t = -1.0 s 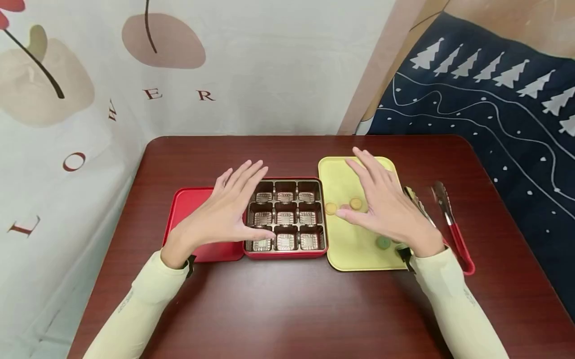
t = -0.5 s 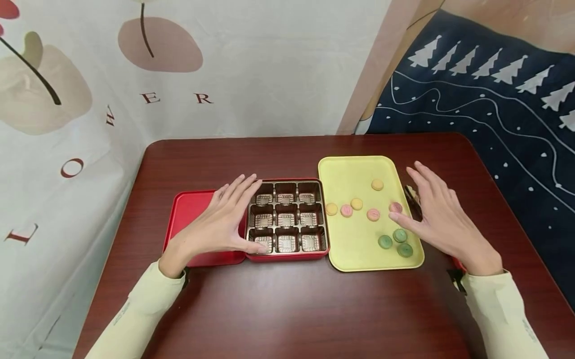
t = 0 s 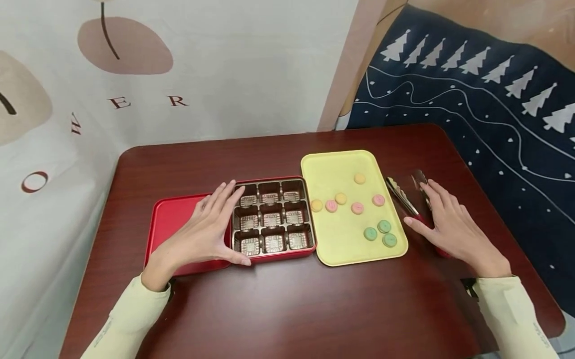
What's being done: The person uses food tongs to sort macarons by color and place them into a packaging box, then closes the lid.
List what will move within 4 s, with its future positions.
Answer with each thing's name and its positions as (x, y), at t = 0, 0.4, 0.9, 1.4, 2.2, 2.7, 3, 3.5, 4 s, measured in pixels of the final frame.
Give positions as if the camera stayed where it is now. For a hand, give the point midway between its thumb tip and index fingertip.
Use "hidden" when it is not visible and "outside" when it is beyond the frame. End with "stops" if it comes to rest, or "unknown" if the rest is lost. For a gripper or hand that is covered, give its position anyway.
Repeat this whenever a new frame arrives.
metal tongs with red handles: (419, 202) (419, 202) (419, 202) (421, 203) (402, 195) (367, 208) (366, 207) (360, 203) (356, 196)
right hand: (407, 202) (419, 210) (422, 214) (422, 226) (418, 219) (392, 225) (389, 226) (381, 225) (381, 223)

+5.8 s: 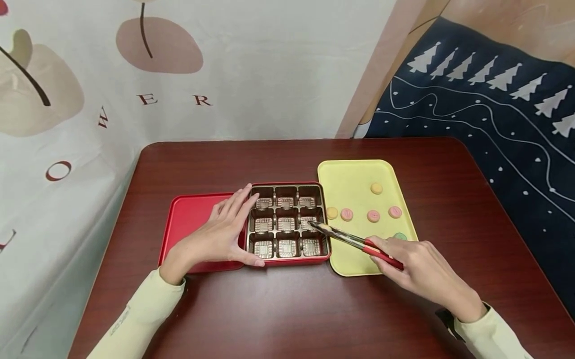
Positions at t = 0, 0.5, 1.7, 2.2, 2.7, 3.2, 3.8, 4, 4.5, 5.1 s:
metal tongs with red handles: (358, 243) (353, 253) (358, 253) (372, 239) (379, 231) (382, 232) (383, 233) (383, 233) stops
yellow macaron: (322, 227) (317, 239) (310, 246) stops
right hand: (362, 253) (359, 262) (366, 260) (380, 250) (388, 243) (390, 242) (389, 244) (388, 244) (389, 243) (390, 240)

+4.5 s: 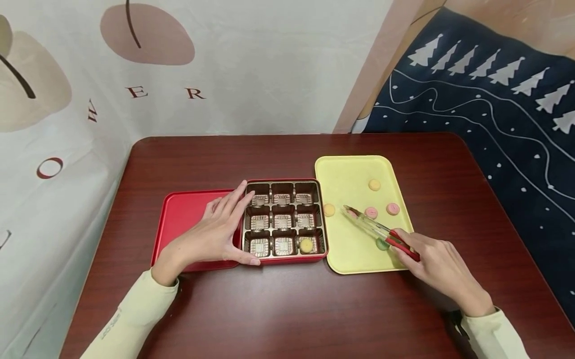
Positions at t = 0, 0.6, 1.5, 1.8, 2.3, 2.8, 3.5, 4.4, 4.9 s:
metal tongs with red handles: (383, 232) (385, 229) (364, 218) (357, 217) (347, 222) (340, 224) (339, 224) (360, 223) (384, 226)
pink macaron: (350, 212) (354, 210) (333, 200) (325, 201) (315, 207) (309, 212) (306, 219) stops
right hand: (387, 241) (388, 238) (367, 226) (363, 227) (350, 231) (349, 236) (347, 236) (365, 233) (394, 240)

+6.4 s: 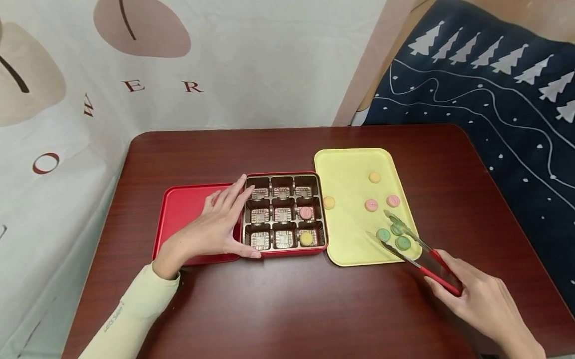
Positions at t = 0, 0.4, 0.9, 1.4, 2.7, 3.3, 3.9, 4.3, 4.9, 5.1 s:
metal tongs with red handles: (420, 255) (421, 261) (423, 264) (426, 264) (401, 224) (379, 205) (355, 193) (343, 195) (337, 195) (337, 195)
green macaron: (383, 235) (383, 235) (383, 235) (390, 235) (368, 203) (347, 185) (324, 176) (313, 180) (307, 182) (305, 192)
right hand: (424, 268) (426, 274) (432, 279) (435, 276) (408, 238) (384, 215) (360, 204) (349, 205) (341, 206) (343, 206)

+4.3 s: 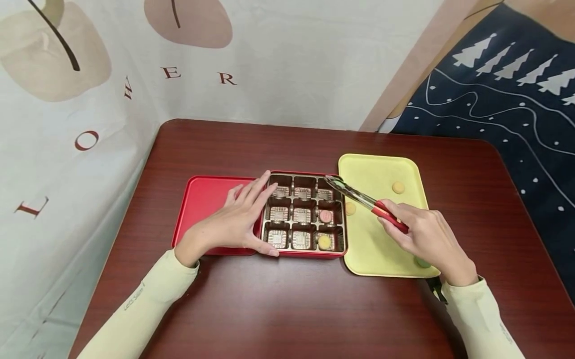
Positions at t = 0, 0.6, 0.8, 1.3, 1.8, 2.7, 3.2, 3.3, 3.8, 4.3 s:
metal tongs with red handles: (368, 203) (360, 202) (360, 202) (365, 201) (377, 205) (394, 219) (391, 228) stops
green macaron: (339, 184) (331, 186) (327, 195) stops
right hand: (373, 214) (364, 214) (365, 214) (370, 214) (382, 216) (400, 231) (398, 239) (396, 240) stops

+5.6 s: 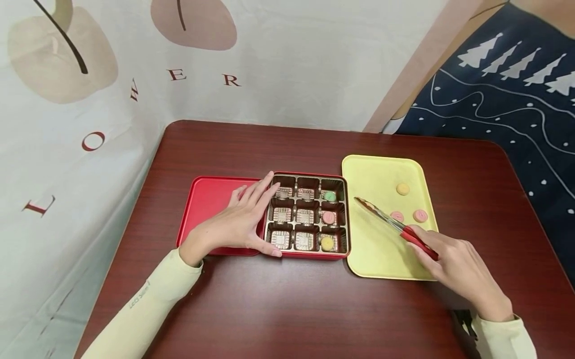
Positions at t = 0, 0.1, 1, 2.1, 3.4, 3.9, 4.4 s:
metal tongs with red handles: (398, 226) (397, 225) (364, 226) (343, 248) (377, 239) (411, 238) (428, 245)
yellow macaron: (367, 204) (366, 203) (332, 209) (309, 233) (306, 242) stops
right hand: (403, 238) (403, 237) (369, 239) (349, 258) (385, 254) (416, 254) (431, 258)

